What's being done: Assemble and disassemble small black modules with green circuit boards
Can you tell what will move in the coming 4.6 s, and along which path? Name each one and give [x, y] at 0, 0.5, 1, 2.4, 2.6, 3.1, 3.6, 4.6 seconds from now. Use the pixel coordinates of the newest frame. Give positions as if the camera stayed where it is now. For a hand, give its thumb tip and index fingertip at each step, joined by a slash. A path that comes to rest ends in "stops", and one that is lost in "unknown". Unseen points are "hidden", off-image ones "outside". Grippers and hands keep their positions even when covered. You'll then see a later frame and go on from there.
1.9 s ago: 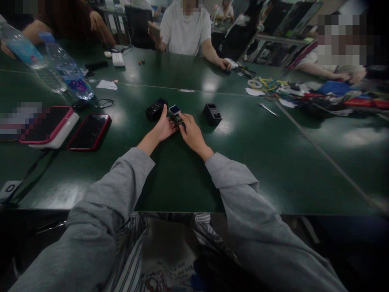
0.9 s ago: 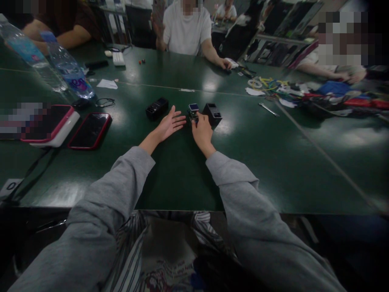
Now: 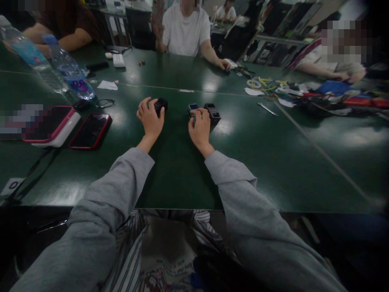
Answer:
left hand: [163, 108]/[159, 101] [162, 114]/[153, 103] [162, 110]/[155, 106] [161, 111]/[156, 106] [159, 110]/[154, 106] [161, 111]/[158, 106] [159, 107]/[156, 108] [167, 111]/[163, 101]
right hand: [193, 119]/[190, 112] [192, 120]/[187, 114] [189, 121]/[184, 118] [188, 122]/[182, 120] stops

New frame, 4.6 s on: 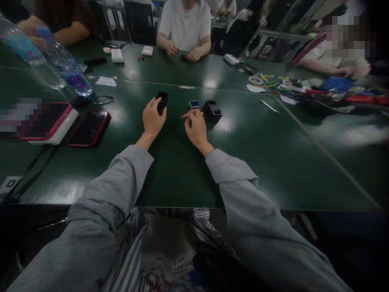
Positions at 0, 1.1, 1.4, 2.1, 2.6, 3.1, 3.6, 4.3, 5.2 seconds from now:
black plastic module case: [161, 102] [145, 97] [142, 95] [137, 94] [147, 105] [151, 105] stops
green circuit board module with small screen: hidden [160, 107] [160, 107] [160, 107] [160, 107] [164, 106] [167, 105] [171, 104] [171, 106]
left hand: [167, 108]/[163, 98] [150, 100]/[146, 93] [147, 101]/[142, 93] [142, 101]/[140, 94] [149, 110]/[148, 103] [160, 109]/[162, 104] [173, 116]/[177, 111] [176, 117]/[178, 110] [175, 120]/[176, 109]
right hand: [188, 119]/[182, 118] [189, 120]/[183, 119] [188, 119]/[183, 119] [188, 120]/[183, 119] [189, 120]/[183, 118] [195, 118]/[191, 110] stops

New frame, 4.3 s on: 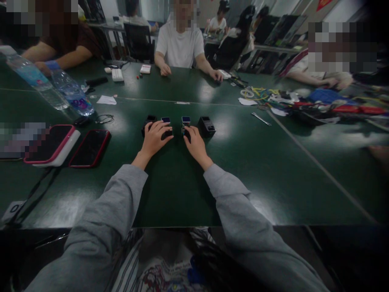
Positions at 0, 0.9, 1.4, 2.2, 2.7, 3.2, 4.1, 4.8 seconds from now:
black plastic module case: [207, 127] [207, 127] [207, 127] [207, 127] [205, 126] [200, 126] stops
left hand: [172, 136]/[173, 129] [171, 138]/[172, 128] [165, 134]/[168, 127] [166, 134]/[167, 126] [155, 135]/[155, 125] [156, 132]/[156, 122] [174, 145]/[173, 152] [176, 144]/[175, 150]
right hand: [186, 137]/[184, 127] [185, 137]/[184, 127] [185, 139]/[184, 132] [183, 136]/[183, 125] [206, 133]/[209, 124] [200, 131]/[202, 123] [202, 130]/[201, 125] [198, 132]/[200, 126]

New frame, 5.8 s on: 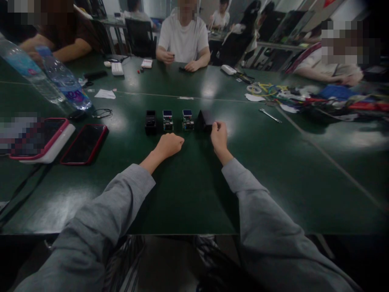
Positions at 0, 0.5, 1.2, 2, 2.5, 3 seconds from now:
black plastic module case: [205, 121] [206, 118] [201, 120] [269, 153] [347, 191] [347, 191]
right hand: [212, 120]/[213, 120] [209, 120]/[210, 117] [201, 127]/[204, 115] unknown

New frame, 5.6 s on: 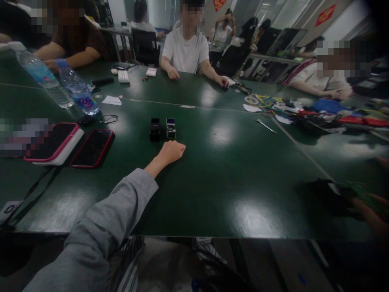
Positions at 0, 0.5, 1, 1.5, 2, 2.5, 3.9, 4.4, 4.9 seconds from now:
black plastic module case: [329, 197] [264, 182] [213, 170] [172, 160] [177, 161] stops
green circuit board module with small screen: [171, 128] [171, 128] [171, 128] [171, 128] [171, 128] [171, 128] [195, 137] [252, 164] [343, 205]
left hand: [181, 147]/[180, 156] [181, 147]/[180, 155] [178, 147]/[180, 154] [173, 142]/[173, 143] [173, 144]/[174, 145] [174, 145]/[176, 146] [173, 144]/[175, 146] [168, 138]/[172, 143] [147, 125]/[148, 121]

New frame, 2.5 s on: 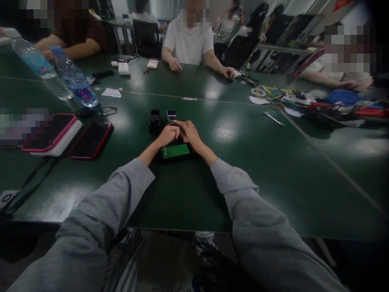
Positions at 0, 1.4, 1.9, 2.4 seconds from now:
green circuit board module with small screen: [172, 118] [196, 128] [258, 155] [363, 201]
left hand: [175, 137]/[176, 138] [174, 137]/[175, 138] [168, 129]/[172, 135] [147, 117]/[148, 112]
right hand: [179, 131]/[174, 122] [199, 133]/[200, 125] unknown

